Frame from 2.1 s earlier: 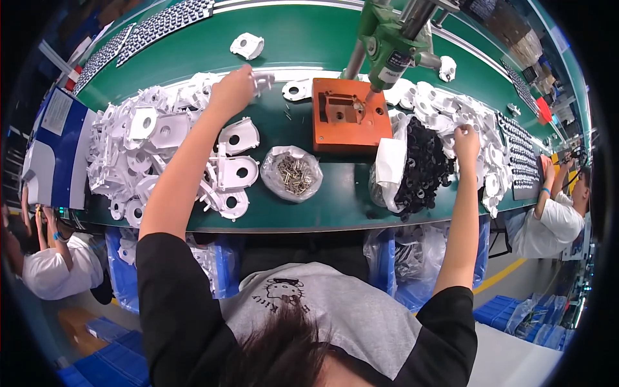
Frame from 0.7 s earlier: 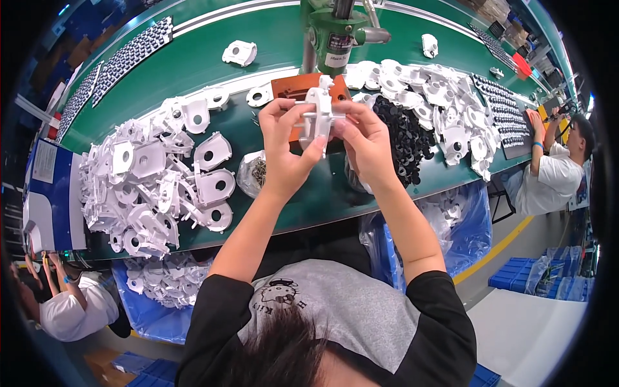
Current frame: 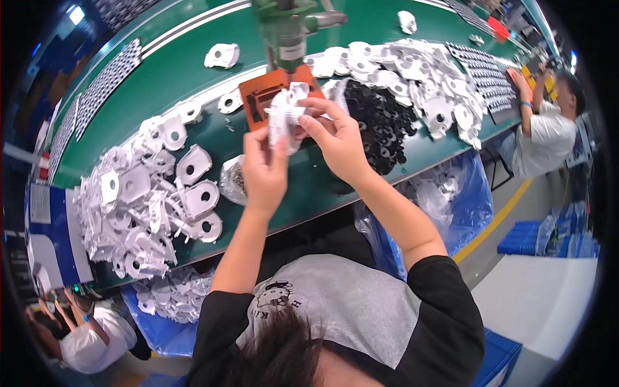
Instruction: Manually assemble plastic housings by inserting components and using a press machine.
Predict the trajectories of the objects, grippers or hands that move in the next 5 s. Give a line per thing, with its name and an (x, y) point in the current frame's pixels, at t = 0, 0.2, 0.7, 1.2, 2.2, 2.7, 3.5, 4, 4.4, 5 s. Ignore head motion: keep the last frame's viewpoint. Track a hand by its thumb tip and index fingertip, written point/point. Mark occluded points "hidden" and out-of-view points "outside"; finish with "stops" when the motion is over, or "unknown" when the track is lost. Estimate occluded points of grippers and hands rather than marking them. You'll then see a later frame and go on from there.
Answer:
white plastic housing plate: (278, 121) (265, 115) (273, 100) (274, 102) (281, 103) stops
white plastic housing with collar: (293, 111) (276, 106) (283, 95) stops
small black plastic ring: hidden hidden (417, 126) (302, 79) (300, 86) (298, 92) stops
small metal pin: hidden hidden hidden hidden hidden hidden hidden (268, 177) (307, 77) (296, 86)
left hand: (282, 136)/(273, 128) (250, 106)/(253, 108) (261, 88)/(259, 82) (269, 109)/(269, 98) (270, 105)/(271, 93) (268, 105)/(269, 94) stops
right hand: (306, 119)/(303, 103) (377, 106)/(376, 96) (421, 125)/(422, 125) (308, 76)/(306, 73) (299, 86)/(307, 74) (258, 190)/(253, 184) (261, 186)/(255, 181) (275, 173)/(276, 168) (314, 82)/(309, 72) (295, 84)/(303, 81)

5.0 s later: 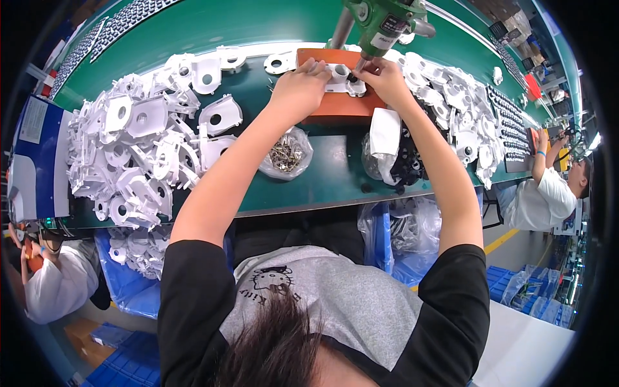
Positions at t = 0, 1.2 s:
white plastic housing plate: (335, 82) (318, 92)
white plastic housing with collar: (343, 78) (325, 88)
press lever with red grip: (426, 25) (498, 19)
left hand: (319, 83)/(324, 71) (311, 103)/(305, 90)

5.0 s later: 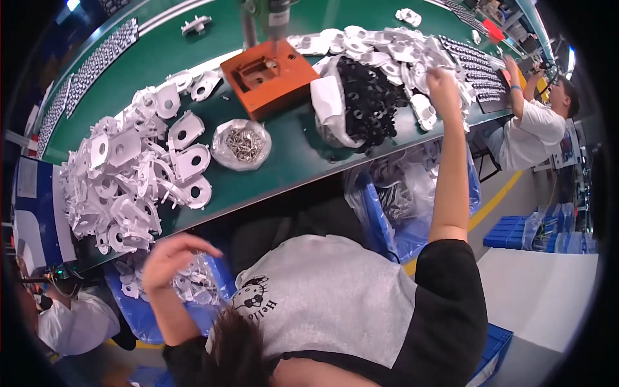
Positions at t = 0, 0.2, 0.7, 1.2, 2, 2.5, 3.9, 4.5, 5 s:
white plastic housing with collar: (423, 110) (412, 105) (438, 110) (366, 77) (304, 98) (236, 114) (277, 73) (265, 72) (267, 87)
white plastic housing plate: (166, 102) (166, 102) (166, 102) (170, 83) (188, 94) (219, 124) (271, 80) (256, 78) (258, 94)
white plastic housing plate: (180, 81) (180, 81) (180, 81) (180, 81) (180, 81) (180, 81) (180, 81) (180, 81) (239, 43)
left hand: (193, 254)/(208, 244) (184, 179)/(168, 144) (199, 161)/(182, 125) (204, 89)/(197, 81) (189, 95)/(183, 81) (201, 94)/(234, 90) (254, 93)/(254, 85) (254, 91)/(256, 79) (238, 54)/(242, 40)
right hand: (425, 77)/(428, 71) (411, 114)/(423, 104) (434, 100)/(438, 98) (381, 76)/(369, 58) (311, 103)/(302, 78) (259, 133)/(228, 98) (322, 45)/(307, 43) (317, 33)/(315, 33) (352, 71)/(350, 64)

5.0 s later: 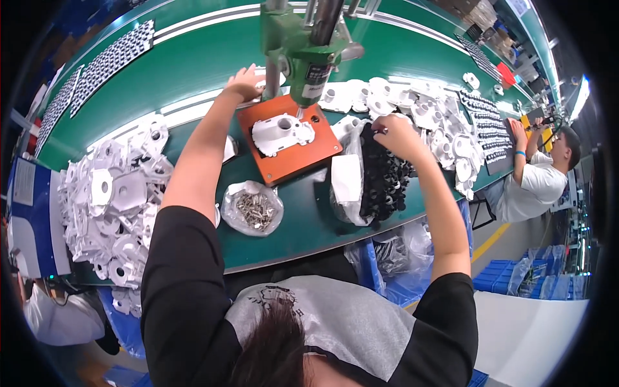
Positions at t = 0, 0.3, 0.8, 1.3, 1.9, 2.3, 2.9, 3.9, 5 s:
press lever with red grip: (346, 35) (346, 35) (346, 35) (346, 35) (346, 35) (346, 35) (346, 35) (393, 111) (350, 33)
white plastic housing with collar: (285, 132) (285, 132) (290, 126) (290, 123) (290, 127) (288, 130) (288, 130) (288, 129) (263, 103)
white plastic housing plate: (275, 137) (275, 137) (280, 131) (281, 128) (281, 130) (278, 136) (278, 136) (279, 133) (258, 110)
white plastic housing plate: (264, 77) (243, 81) (179, 145) stops
small black plastic ring: (378, 130) (385, 134) (318, 114) (300, 123) (300, 125) (300, 125) (300, 125) (300, 125) hidden
clear bag of metal pins: (252, 208) (252, 208) (252, 208) (252, 208) (252, 208) (269, 206) (313, 216) (304, 214) (304, 214)
left hand: (260, 88)/(267, 73) (236, 95)/(238, 84) (284, 170)/(277, 142) (292, 167)/(288, 139) (284, 160)/(286, 142) (282, 212)/(265, 177) (317, 215)/(314, 191) (293, 172)/(286, 141) (262, 106)/(255, 85)
right hand: (378, 136)/(377, 126) (386, 140)/(387, 132) (328, 114)/(326, 112) (309, 122)/(314, 103) (259, 212)/(259, 208) (322, 126)/(322, 125) (305, 119)/(305, 112) (451, 193)/(436, 190) (424, 154)/(429, 142)

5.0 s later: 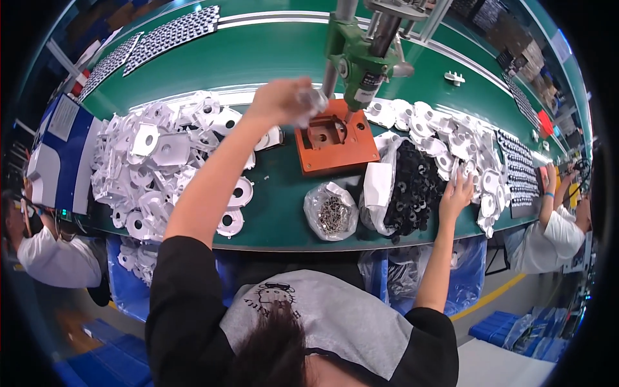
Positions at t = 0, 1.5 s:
white plastic housing with collar: (311, 102) (243, 63)
white plastic housing plate: (306, 107) (241, 65)
white plastic housing plate: (226, 121) (236, 101)
white plastic housing with collar: (464, 174) (440, 169)
left hand: (310, 104)/(307, 84) (236, 113)/(233, 94)

